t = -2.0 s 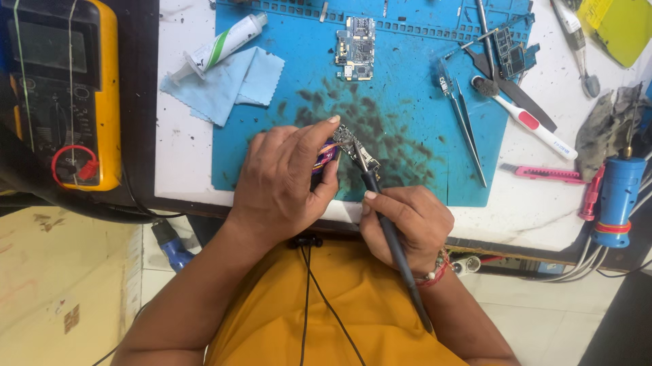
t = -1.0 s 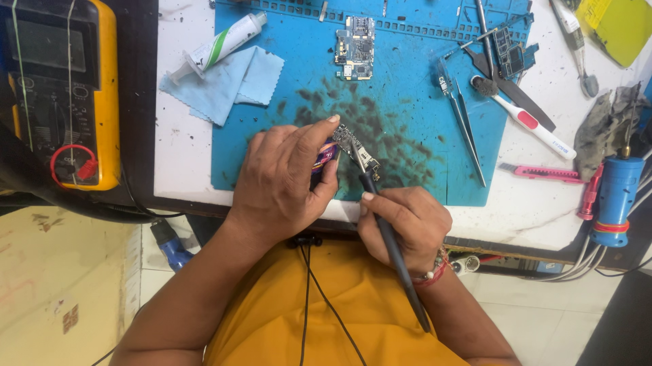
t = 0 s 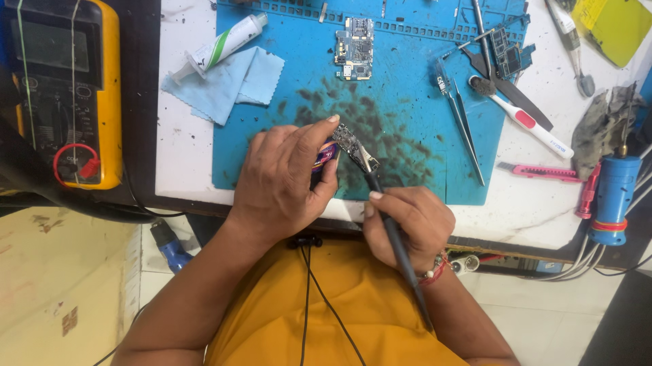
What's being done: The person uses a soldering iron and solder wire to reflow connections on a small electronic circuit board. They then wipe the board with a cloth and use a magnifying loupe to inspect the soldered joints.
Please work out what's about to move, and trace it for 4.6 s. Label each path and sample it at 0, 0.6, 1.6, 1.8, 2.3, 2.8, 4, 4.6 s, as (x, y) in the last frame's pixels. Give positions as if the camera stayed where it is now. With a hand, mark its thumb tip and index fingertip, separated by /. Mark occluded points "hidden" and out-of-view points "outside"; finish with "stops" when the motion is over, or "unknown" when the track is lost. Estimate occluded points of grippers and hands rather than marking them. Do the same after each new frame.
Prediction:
black soldering iron: (387, 221) (393, 187) (359, 154) (370, 147) (392, 195) (387, 195) stops
purple solder wire spool: (325, 156) (319, 162) (285, 148) (280, 162) (316, 144) hidden (317, 142) (316, 142)
small narrow dark circuit board: (354, 147) (356, 150) (335, 129) (341, 120) stops
left hand: (332, 163)/(333, 117) (325, 168)/(322, 133) (280, 135)/(276, 119) (303, 138)/(299, 121) (326, 135)/(325, 118) (329, 134)/(328, 120) (324, 154)/(323, 116) (324, 152)/(323, 116)
right hand: (372, 201)/(377, 194) (369, 176)/(385, 160) (322, 162)/(352, 120) (333, 158)/(365, 121) (376, 186)/(389, 171) (370, 188)/(382, 175) (367, 191)/(379, 177) (369, 184)/(379, 172)

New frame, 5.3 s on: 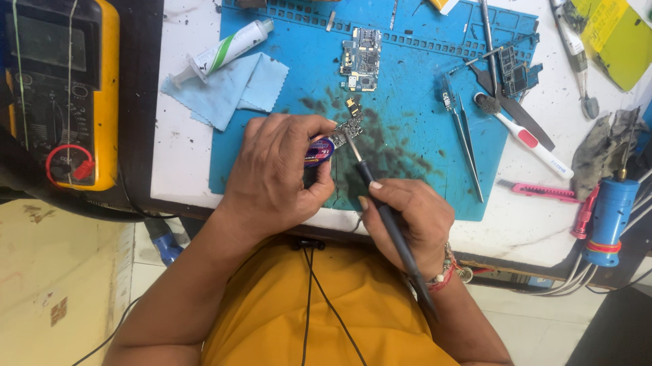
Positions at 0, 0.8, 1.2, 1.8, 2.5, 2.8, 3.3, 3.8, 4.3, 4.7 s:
black soldering iron: (382, 206) (382, 205) (384, 210) (376, 210) (375, 211) (378, 212) (379, 215) (383, 213) (378, 217) (379, 220)

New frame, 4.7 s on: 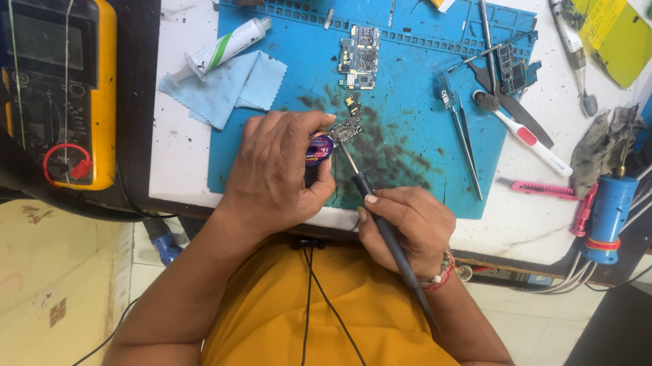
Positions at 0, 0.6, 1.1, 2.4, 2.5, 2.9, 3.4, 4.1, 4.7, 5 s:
black soldering iron: (379, 219) (381, 209) (380, 210) (376, 212) (379, 210) (376, 206) (376, 205) (375, 205) (375, 212) (374, 211)

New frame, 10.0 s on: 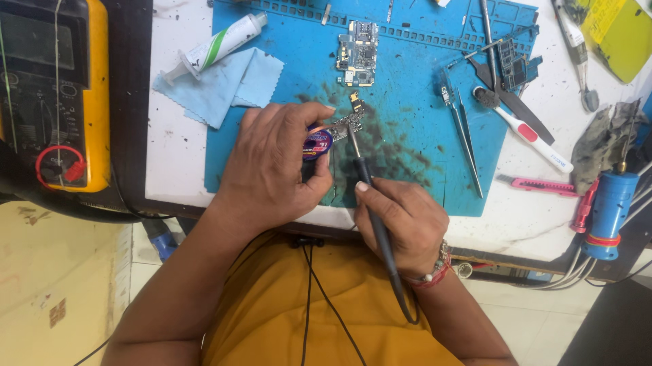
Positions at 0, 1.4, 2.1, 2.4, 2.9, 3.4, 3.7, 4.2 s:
black soldering iron: (372, 203) (369, 210) (370, 208) (366, 212) (365, 207) (365, 211) (412, 202) (375, 144)
purple solder wire spool: (316, 143) (316, 142) (316, 142) (317, 141) (316, 143) (316, 143) (312, 139) (274, 136)
small narrow dark circuit board: (344, 126) (344, 126) (344, 126) (344, 126) (344, 126) (344, 126) (344, 126) (335, 142)
left hand: (323, 155)/(323, 111) (324, 155)/(324, 110) (323, 153)/(323, 111) (323, 154)/(323, 110) (323, 154)/(323, 110) (324, 154)/(324, 110) (321, 153)/(320, 107) (301, 142)/(260, 99)
right hand: (362, 197)/(361, 184) (363, 201)/(359, 188) (364, 200)/(360, 187) (361, 203)/(355, 188) (357, 200)/(353, 185) (359, 203)/(355, 189) (391, 185)/(392, 172) (369, 150)/(359, 120)

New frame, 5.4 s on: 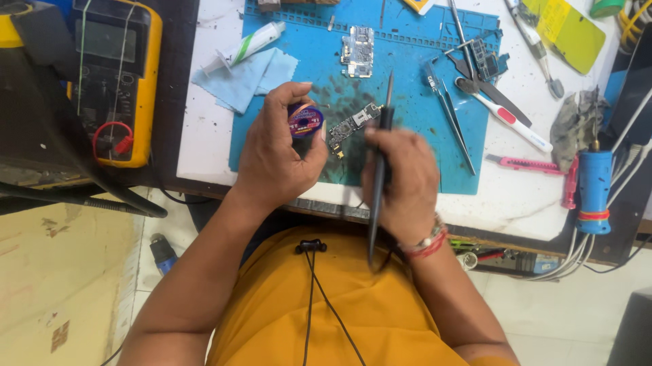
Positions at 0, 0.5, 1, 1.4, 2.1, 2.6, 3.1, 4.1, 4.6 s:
black soldering iron: (381, 153) (400, 132) (386, 191) (379, 191) stops
purple solder wire spool: (304, 121) (317, 128) (325, 133) (326, 134) (327, 140) (331, 145) stops
left hand: (321, 131)/(303, 85) (325, 142)/(323, 99) (329, 145)/(331, 104) (329, 146)/(332, 106) (331, 147)/(332, 124) (336, 151)/(337, 129) stops
right hand: (369, 152)/(368, 131) (376, 137)/(390, 107) (369, 181)/(379, 168) (364, 184)/(373, 172) stops

